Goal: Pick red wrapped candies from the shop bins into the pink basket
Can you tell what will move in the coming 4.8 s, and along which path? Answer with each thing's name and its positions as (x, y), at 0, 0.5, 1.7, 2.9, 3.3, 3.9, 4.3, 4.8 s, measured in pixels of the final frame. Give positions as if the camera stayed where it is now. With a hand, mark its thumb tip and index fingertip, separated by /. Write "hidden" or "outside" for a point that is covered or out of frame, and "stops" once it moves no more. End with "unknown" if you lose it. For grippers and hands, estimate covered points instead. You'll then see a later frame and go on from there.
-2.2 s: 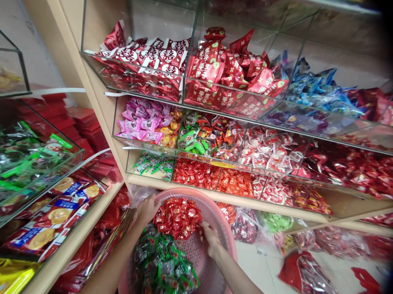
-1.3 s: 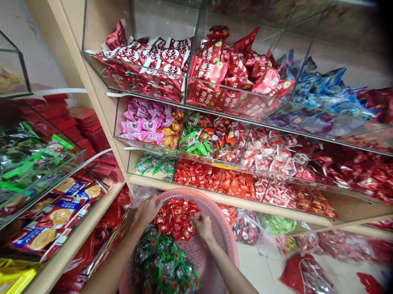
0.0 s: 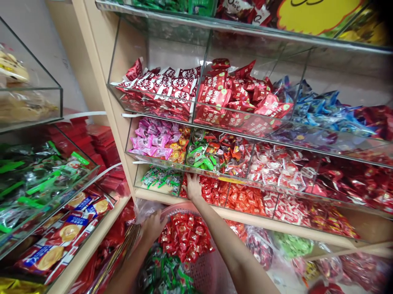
pink plastic basket: (184, 261) (185, 263) (189, 272) (186, 274) stops
left hand: (165, 217)/(161, 214) (165, 216)/(162, 215) (154, 225)/(152, 219) (154, 230)/(151, 221) stops
right hand: (184, 186)/(187, 174) (187, 187)/(187, 179) (195, 230)/(200, 235) (208, 230)/(212, 238) (204, 240)/(206, 249) (207, 235)/(212, 244) (209, 229)/(211, 236) (198, 195)/(202, 192)

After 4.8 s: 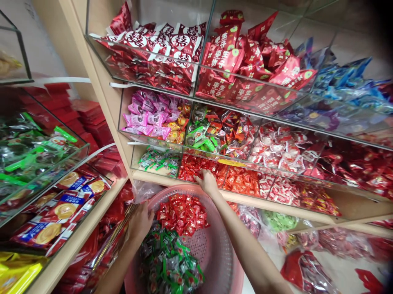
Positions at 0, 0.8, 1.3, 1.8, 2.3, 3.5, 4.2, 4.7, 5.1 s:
red wrapped candy: hidden hidden hidden hidden (198, 170) (198, 204) (178, 223) hidden hidden
right hand: (196, 177)/(199, 174) (190, 168)/(190, 161) (192, 168)/(191, 161) (190, 172)/(197, 166) (193, 173)/(196, 171) (190, 204)/(190, 202) (176, 227)/(174, 226) (184, 213)/(183, 218) (177, 221)/(176, 220)

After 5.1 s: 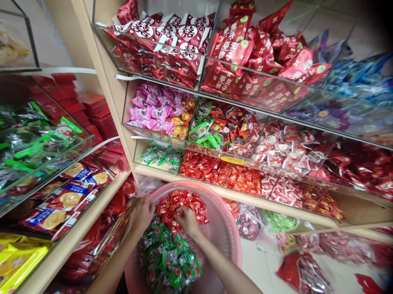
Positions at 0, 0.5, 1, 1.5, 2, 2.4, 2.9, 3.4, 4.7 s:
red wrapped candy: hidden hidden hidden hidden hidden (200, 163) (194, 185) (173, 218) hidden
left hand: (152, 204)/(150, 196) (152, 203)/(149, 195) (151, 203)/(149, 196) (151, 203)/(149, 196) (151, 204)/(149, 196) (151, 203)/(150, 196) (155, 198)/(153, 189) (168, 212)/(167, 211) (169, 209)/(171, 204)
right hand: (177, 216)/(176, 214) (188, 189)/(190, 189) (187, 175)/(190, 160) (192, 172)/(191, 162) (192, 171)/(190, 167) (198, 163)/(198, 162) (193, 188)/(193, 191) (178, 220)/(178, 220) (185, 212)/(184, 215)

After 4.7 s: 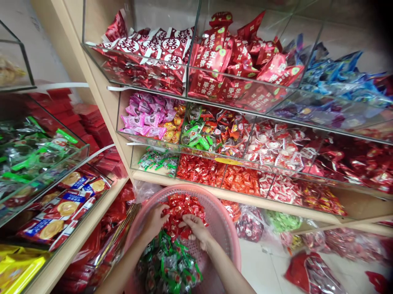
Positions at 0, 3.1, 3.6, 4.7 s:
left hand: (167, 214)/(170, 209) (147, 213)/(145, 203) stops
right hand: (183, 216)/(182, 219) (202, 225)/(205, 224) (206, 217)/(205, 217) (187, 178)/(192, 169)

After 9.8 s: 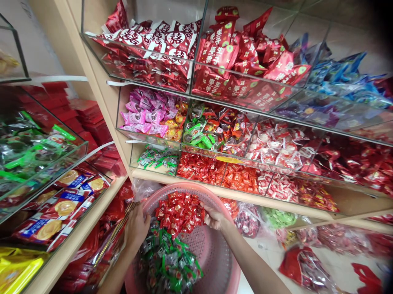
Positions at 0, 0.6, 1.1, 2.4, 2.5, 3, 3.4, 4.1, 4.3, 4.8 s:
red wrapped candy: hidden hidden hidden hidden hidden hidden hidden (195, 165) (198, 166) (194, 225)

